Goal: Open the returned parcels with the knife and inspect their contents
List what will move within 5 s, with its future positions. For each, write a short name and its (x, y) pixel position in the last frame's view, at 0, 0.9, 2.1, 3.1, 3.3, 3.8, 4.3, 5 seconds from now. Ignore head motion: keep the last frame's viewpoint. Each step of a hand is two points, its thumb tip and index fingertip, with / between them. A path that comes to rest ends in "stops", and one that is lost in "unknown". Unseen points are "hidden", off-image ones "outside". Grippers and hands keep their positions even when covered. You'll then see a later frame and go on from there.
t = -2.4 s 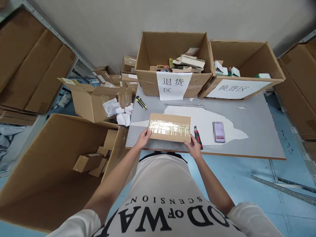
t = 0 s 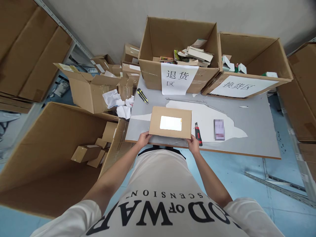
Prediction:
small taped cardboard parcel with white label: (171, 123) (172, 122) (173, 117) stops
red and black utility knife: (198, 134) hidden (200, 130) (147, 107) (146, 106) (155, 106) (175, 110) (203, 119)
left hand: (154, 135)/(155, 134) (155, 120)/(152, 114) (158, 121)/(155, 114) (165, 129)/(165, 120) stops
right hand: (186, 138)/(186, 134) (192, 121)/(191, 122) (196, 138)/(199, 132) (173, 118)/(161, 112) (172, 116)/(161, 112) (178, 116)/(164, 113) (195, 118)/(182, 117) (221, 129)/(202, 122)

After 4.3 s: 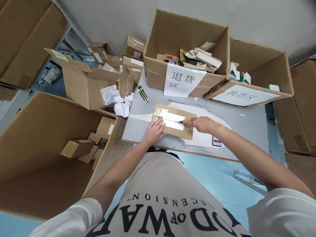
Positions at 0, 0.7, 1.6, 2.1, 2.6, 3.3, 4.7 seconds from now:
red and black utility knife: (186, 122) (206, 130) (201, 137) (202, 136) (203, 141) (211, 148) (197, 133)
left hand: (166, 133)/(167, 124) (167, 133)/(167, 125) (170, 135)/(170, 113) (170, 135)/(170, 113) (170, 135)/(170, 113) (171, 136)/(169, 112) (158, 102)/(159, 100)
right hand: (199, 125)/(185, 122) (223, 138)/(205, 129) (203, 140)/(204, 132) (203, 140)/(203, 131) (205, 146)/(203, 136) (212, 151)/(214, 143) (195, 138)/(194, 133)

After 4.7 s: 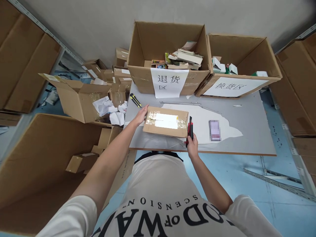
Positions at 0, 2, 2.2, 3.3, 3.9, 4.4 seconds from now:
red and black utility knife: (190, 130) (186, 146) (185, 144) (187, 109) (194, 133) (194, 133)
left hand: (147, 106)/(149, 105) (162, 102)/(161, 101) (161, 103)/(161, 104) (145, 129)/(144, 131) (165, 137)/(161, 117) (166, 136)/(161, 117)
right hand: (188, 136)/(188, 131) (187, 148)/(186, 144) (186, 147)/(185, 143) (187, 111)/(188, 110) (195, 137)/(196, 128) (195, 135)/(195, 127)

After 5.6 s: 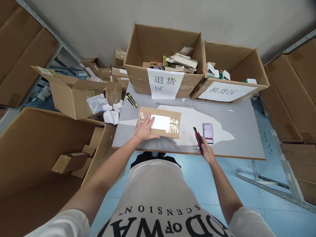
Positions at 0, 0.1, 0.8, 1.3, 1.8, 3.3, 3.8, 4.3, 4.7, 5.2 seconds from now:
red and black utility knife: (199, 140) (193, 136) (187, 131) (185, 136) (183, 141) stops
left hand: (158, 135)/(154, 117) (158, 135)/(155, 118) (159, 141)/(156, 127) (158, 144)/(156, 128) (158, 145)/(158, 128) (136, 136)/(143, 112) (134, 127)/(144, 114) (152, 132)/(151, 130) (153, 133)/(156, 130) (146, 132)/(145, 118)
right hand: (201, 143)/(202, 136) (196, 143)/(196, 135) (186, 140)/(186, 132) (168, 124)/(169, 111) (169, 118)/(164, 112) (160, 132)/(163, 124) (161, 153)/(157, 146) (163, 132)/(160, 129) (165, 133)/(164, 130) (176, 127)/(177, 123)

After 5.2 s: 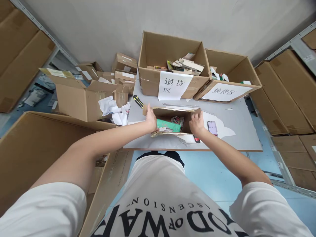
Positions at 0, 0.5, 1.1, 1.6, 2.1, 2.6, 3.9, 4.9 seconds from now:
small taped cardboard parcel with white label: (173, 122) (172, 128) (173, 123) (173, 124) (173, 124) (175, 125) (170, 105) (170, 106)
green and white product box: (168, 125) (168, 125) (168, 125) (157, 125) (171, 122) (175, 123) (187, 128) (179, 131)
left hand: (159, 131)/(157, 118) (158, 138)/(160, 116) (157, 134)/(159, 109) (158, 136)/(158, 109) (158, 135)/(159, 110) (160, 137)/(159, 115) (157, 116)/(158, 110) (181, 140)/(177, 123)
right hand: (189, 124)/(188, 121) (186, 139)/(187, 120) (190, 135)/(186, 113) (158, 129)/(154, 120) (157, 126)/(156, 116) (165, 128)/(162, 119) (185, 132)/(191, 124) (174, 138)/(187, 127)

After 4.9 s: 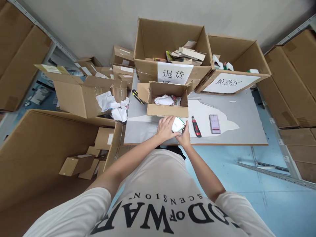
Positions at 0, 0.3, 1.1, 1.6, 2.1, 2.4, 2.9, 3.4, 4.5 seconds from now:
green and white product box: (178, 126) (178, 126) (180, 126) (182, 127) (178, 127) (176, 126) (174, 125) (179, 126) (145, 130)
pink bottle with silver cap: hidden hidden hidden hidden (179, 124) (178, 124) (178, 123) (189, 115) (184, 115)
left hand: (180, 134)/(176, 117) (181, 130)/(178, 115) (177, 136)/(172, 133) (179, 134)/(175, 119) (174, 133)/(177, 119) (175, 133)/(176, 120) (176, 131)/(175, 119) (177, 134)/(175, 115) (180, 130)/(180, 115)
right hand: (174, 133)/(187, 121) (173, 135)/(186, 122) (176, 131)/(189, 120) (182, 133)/(184, 128) (180, 128)/(181, 124) (177, 129)/(181, 121) (179, 126)/(182, 120) (198, 117)/(202, 109) (194, 98)/(194, 97)

